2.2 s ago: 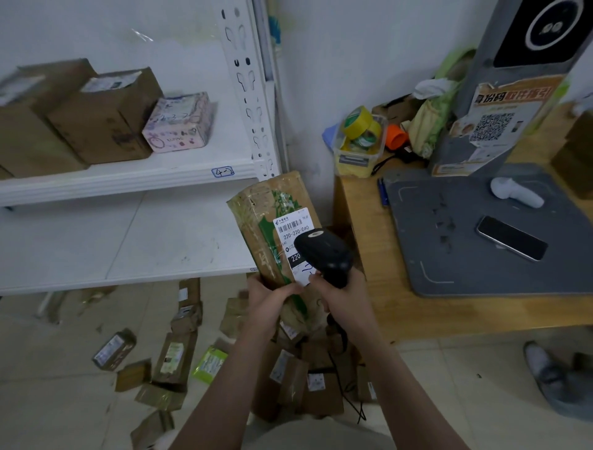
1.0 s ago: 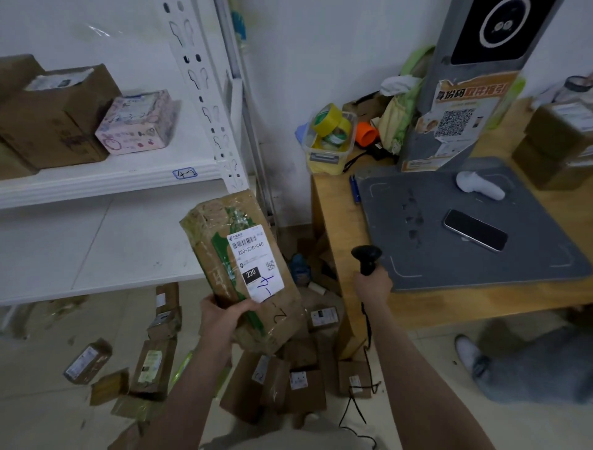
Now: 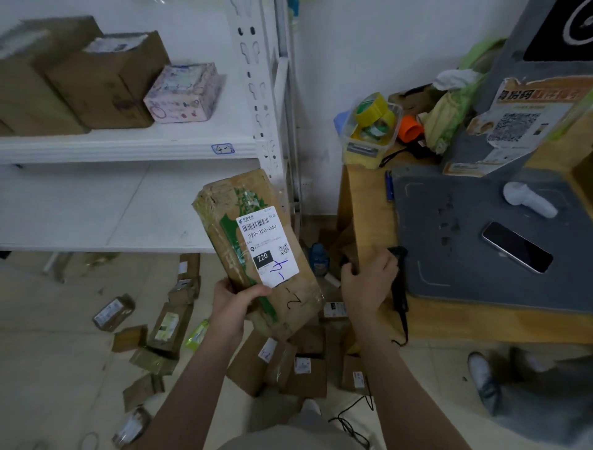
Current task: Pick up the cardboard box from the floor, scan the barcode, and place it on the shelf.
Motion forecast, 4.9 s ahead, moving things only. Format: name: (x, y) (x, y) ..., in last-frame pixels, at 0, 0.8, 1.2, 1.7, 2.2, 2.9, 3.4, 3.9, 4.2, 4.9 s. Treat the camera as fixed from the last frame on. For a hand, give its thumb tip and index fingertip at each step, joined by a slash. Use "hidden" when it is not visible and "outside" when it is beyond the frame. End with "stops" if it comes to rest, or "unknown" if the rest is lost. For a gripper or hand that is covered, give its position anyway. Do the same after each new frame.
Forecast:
long cardboard box with green tape: (259, 252) outside outside outside outside outside outside outside outside outside
left hand: (270, 289)/(253, 273) outside outside outside outside outside outside outside outside outside
right hand: (348, 265)/(374, 247) outside/(12, 384) outside outside outside outside outside outside outside outside

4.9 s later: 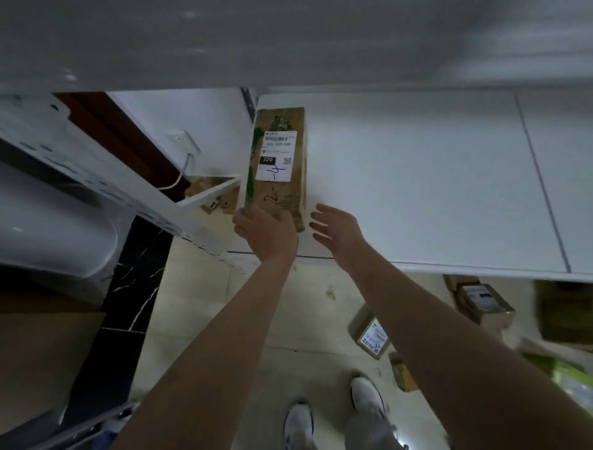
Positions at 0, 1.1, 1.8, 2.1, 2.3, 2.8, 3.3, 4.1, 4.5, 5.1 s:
small cardboard box with white label marked 4-3: (373, 336) (378, 328) (404, 326) (535, 393) outside outside hidden outside hidden hidden
left hand: (275, 210)/(259, 208) (412, 359)/(391, 333) (423, 369)/(400, 337) outside/(549, 402) outside unknown
right hand: (317, 219)/(313, 209) (456, 380)/(450, 379) (458, 374)/(455, 374) outside/(586, 443) outside unknown

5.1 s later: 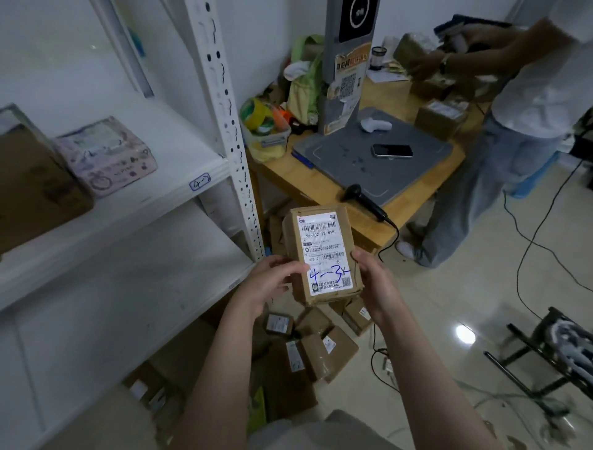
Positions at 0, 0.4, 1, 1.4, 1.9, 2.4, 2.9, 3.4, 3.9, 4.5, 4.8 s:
black handheld barcode scanner: (364, 202) (364, 202) (357, 195) (351, 190) (349, 200) (356, 206) (369, 193) (362, 196) (384, 191) hidden hidden
small cardboard box with white label marked 4-3: (323, 254) (300, 234) (312, 204) (312, 208) (310, 206) (310, 214) (315, 225) (309, 243) (305, 236) (224, 444) outside
left hand: (309, 267)/(300, 259) (296, 248)/(276, 242) (324, 217)/(300, 219) (325, 221)/(304, 221) (335, 223)/(314, 221) (338, 228)/(310, 231) (330, 241)/(314, 238) (326, 255)/(303, 256) (321, 249)/(300, 253) outside outside
right hand: (349, 252)/(344, 250) (347, 221)/(344, 226) (360, 203)/(361, 200) (350, 205)/(351, 200) (346, 220)/(353, 219) (350, 226)/(361, 228) (365, 212)/(368, 202) (365, 211)/(363, 203) (339, 217)/(335, 208) (252, 413)/(239, 404) outside

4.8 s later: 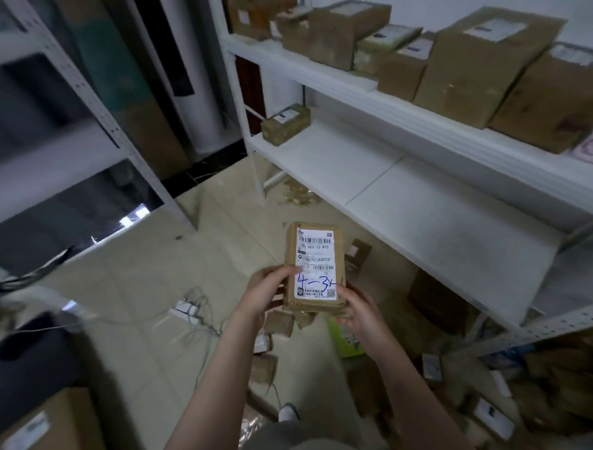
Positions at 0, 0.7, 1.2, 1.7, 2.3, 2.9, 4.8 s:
small cardboard box with white label marked 4-3: (315, 266) (246, 217) (267, 159) (276, 136) (269, 116) (286, 127) hidden
left hand: (302, 269)/(299, 273) (232, 215)/(231, 225) (255, 146)/(247, 165) (263, 118)/(258, 140) (248, 110)/(247, 113) (258, 135)/(259, 136) (317, 276)/(314, 283)
right hand: (333, 287)/(330, 280) (262, 225)/(267, 227) (283, 155)/(282, 169) (288, 146)/(283, 150) (275, 130)/(277, 142) (291, 136)/(290, 142) (330, 287)/(327, 293)

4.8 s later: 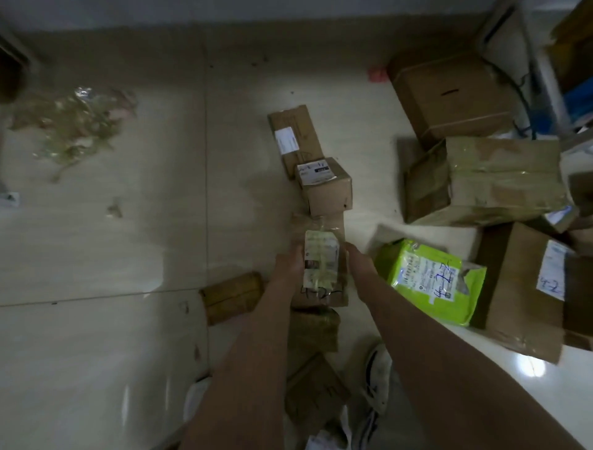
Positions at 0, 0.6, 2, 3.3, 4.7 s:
taped cardboard box with yellowish label marked 4-2-1: (320, 261) (367, 284) hidden hidden hidden
left hand: (297, 247)/(301, 262) (349, 257)/(338, 282) unknown
right hand: (347, 245)/(345, 257) (415, 281)/(405, 280) unknown

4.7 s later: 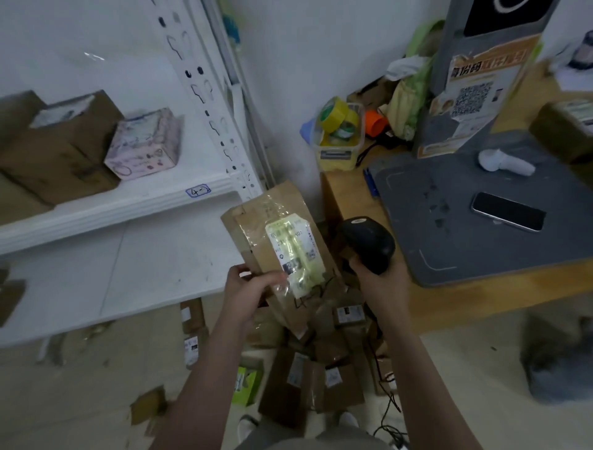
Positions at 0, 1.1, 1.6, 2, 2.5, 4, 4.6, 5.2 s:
black handheld barcode scanner: (370, 244) (327, 267) (352, 261) (402, 258) (392, 259) hidden hidden hidden
taped cardboard box with yellowish label marked 4-2-1: (282, 255) (283, 243) (291, 249) (272, 257) (269, 250) outside outside outside
left hand: (290, 276)/(261, 265) (299, 279)/(262, 257) (304, 278)/(266, 262) (283, 281)/(249, 271) (278, 275)/(248, 265) outside outside outside
right hand: (354, 260)/(358, 268) (320, 293)/(331, 313) (343, 289)/(358, 298) (397, 275)/(403, 268) (394, 274)/(402, 265) outside outside outside

